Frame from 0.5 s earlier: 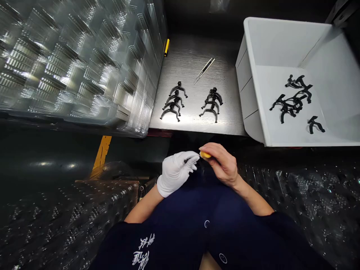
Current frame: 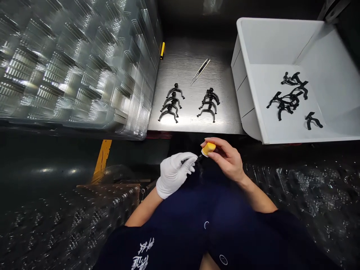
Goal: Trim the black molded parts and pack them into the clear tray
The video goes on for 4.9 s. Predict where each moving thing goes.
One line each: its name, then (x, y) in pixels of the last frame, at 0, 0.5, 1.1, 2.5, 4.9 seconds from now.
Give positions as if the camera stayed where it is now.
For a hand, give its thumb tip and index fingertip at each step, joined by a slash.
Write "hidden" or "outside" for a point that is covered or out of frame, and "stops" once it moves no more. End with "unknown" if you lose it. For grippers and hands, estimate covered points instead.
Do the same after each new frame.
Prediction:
yellow trimming tool: (209, 149) (207, 144) (205, 146) (209, 164) hidden
black curved molded part: (198, 160) (199, 161) (194, 161) (191, 155) (168, 111)
left hand: (195, 158)/(196, 158) (194, 161)/(199, 160) (189, 156)/(190, 156) (184, 154)/(185, 151) (197, 153)/(200, 152)
right hand: (207, 153)/(203, 141) (207, 149)/(200, 143) (204, 150)/(202, 141) (199, 167)/(200, 170) unknown

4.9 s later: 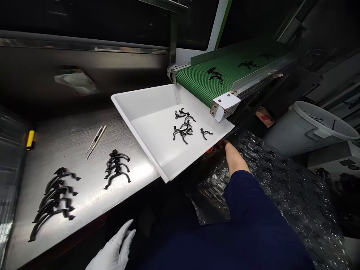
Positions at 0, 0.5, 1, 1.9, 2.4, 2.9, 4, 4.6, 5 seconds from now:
yellow trimming tool: hidden hidden (251, 123) (187, 173) (116, 230) (96, 267) (114, 222) (111, 221) (95, 252)
black curved molded part: (205, 133) (205, 133) (205, 133) (130, 221) (115, 250) (117, 259) (106, 250) (110, 246) (120, 250)
left hand: (127, 236)/(136, 227) (134, 237)/(142, 226) (131, 231)/(136, 217) (106, 252)/(109, 240) outside outside/(106, 261) (65, 264)/(81, 258) (67, 263)/(82, 255) outside/(103, 257)

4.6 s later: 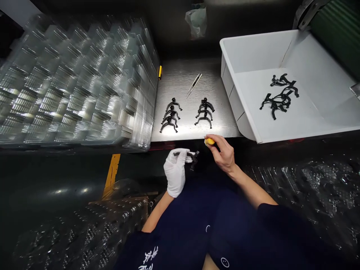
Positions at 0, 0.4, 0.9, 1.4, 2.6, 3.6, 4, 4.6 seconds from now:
yellow trimming tool: (210, 141) (200, 152) (202, 148) (202, 151) (205, 144) (207, 160) (205, 167) (211, 157)
black curved molded part: (192, 157) (198, 163) (202, 161) (196, 159) (189, 157) (191, 153) (193, 157) (196, 168)
left hand: (184, 148)/(186, 150) (193, 164)/(201, 158) (193, 169)/(202, 162) (186, 156)/(187, 154) (182, 148)/(184, 151) (183, 155)/(183, 151) (187, 157)/(185, 154) (189, 166)/(188, 165)
right hand: (208, 147)/(201, 141) (204, 152)/(195, 148) (204, 151)/(197, 146) (204, 152)/(197, 147) (203, 148)/(197, 142) (194, 160)/(199, 170) (191, 171)/(199, 178) (212, 160)/(203, 153)

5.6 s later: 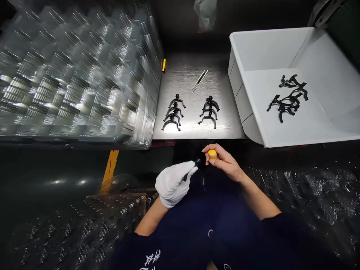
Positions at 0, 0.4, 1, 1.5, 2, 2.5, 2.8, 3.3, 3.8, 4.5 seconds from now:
yellow trimming tool: (212, 154) (207, 166) (214, 158) (214, 170) (214, 166) (223, 158) (244, 152) (280, 123) (318, 92) (210, 149)
black curved molded part: (199, 163) (199, 165) (200, 165) (201, 163) (201, 162) (210, 150) (209, 130) (205, 123) stops
black curved molded part: (276, 101) (276, 101) (276, 101) (276, 101) (276, 101) (276, 101) (276, 101) (273, 100) (297, 84) (194, 161)
left hand: (192, 168)/(193, 165) (193, 170)/(196, 166) (197, 167)/(201, 168) (192, 165)/(197, 158) (191, 156)/(198, 166) (199, 151)/(203, 149) (203, 130)/(200, 134) (208, 123)/(198, 123) (210, 145)/(203, 131) (189, 159)/(187, 157)
right hand: (209, 158)/(203, 151) (199, 158)/(197, 165) (205, 160)/(199, 158) (198, 174)/(207, 176) (200, 171)/(207, 173) (209, 156)/(212, 161) (228, 148)/(229, 141) (281, 101)/(282, 97) (284, 94)/(287, 94) (209, 154)/(202, 143)

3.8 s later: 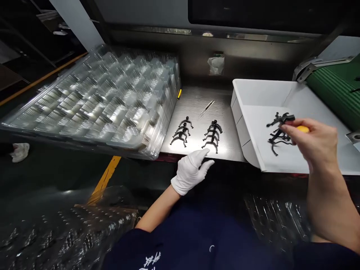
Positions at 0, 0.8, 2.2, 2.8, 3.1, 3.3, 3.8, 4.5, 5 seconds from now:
yellow trimming tool: (303, 129) (214, 166) (213, 163) (214, 166) (214, 163) (207, 173) (208, 175) (216, 161) (205, 171)
black curved molded part: (287, 121) (197, 176) (196, 172) (202, 175) (204, 177) (202, 185) (205, 185) (201, 178) (195, 173)
left hand: (213, 162)/(208, 149) (194, 172)/(192, 170) (195, 167)/(196, 162) (198, 170)/(197, 170) (202, 178)/(203, 177) (199, 183)/(206, 180) (200, 186)/(209, 185) (196, 170)/(195, 170) (194, 165)/(192, 168)
right hand: (276, 127)/(279, 127) (213, 170)/(207, 159) (207, 168)/(206, 159) (212, 170)/(208, 161) (214, 167)/(209, 159) (211, 174)/(203, 167) (212, 174)/(204, 166) (214, 166)/(211, 159) (209, 172)/(206, 164)

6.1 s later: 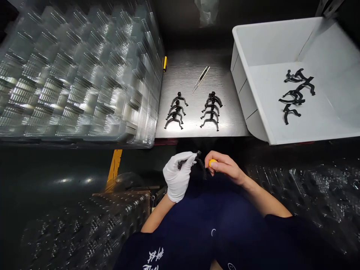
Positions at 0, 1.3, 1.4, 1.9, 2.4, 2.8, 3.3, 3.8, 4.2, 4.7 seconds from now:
yellow trimming tool: (213, 163) (220, 160) (219, 157) (225, 153) (265, 141) (268, 139) (273, 137) (212, 166) (214, 148) (211, 147)
black curved molded part: (198, 158) (204, 156) (204, 155) (178, 126) (175, 117) (173, 120) stops
black curved molded part: (290, 113) (290, 113) (290, 113) (290, 113) (290, 113) (290, 113) (249, 131) (197, 164) (199, 163) (203, 165)
left hand: (193, 156)/(190, 154) (197, 161)/(201, 153) (199, 164)/(200, 151) (174, 127)/(175, 126) (173, 107)/(168, 98) (196, 128)/(194, 115) (222, 157)/(221, 138) (194, 159)/(193, 156) (194, 158)/(194, 156) (197, 165)/(201, 163)
right hand: (208, 165)/(206, 166) (205, 163)/(207, 164) (205, 160)/(207, 163) (210, 153)/(209, 148) (244, 153)/(242, 147) (290, 104)/(283, 102) (255, 132)/(251, 133) (200, 169)/(203, 170) (213, 153)/(209, 140) (211, 152)/(204, 146)

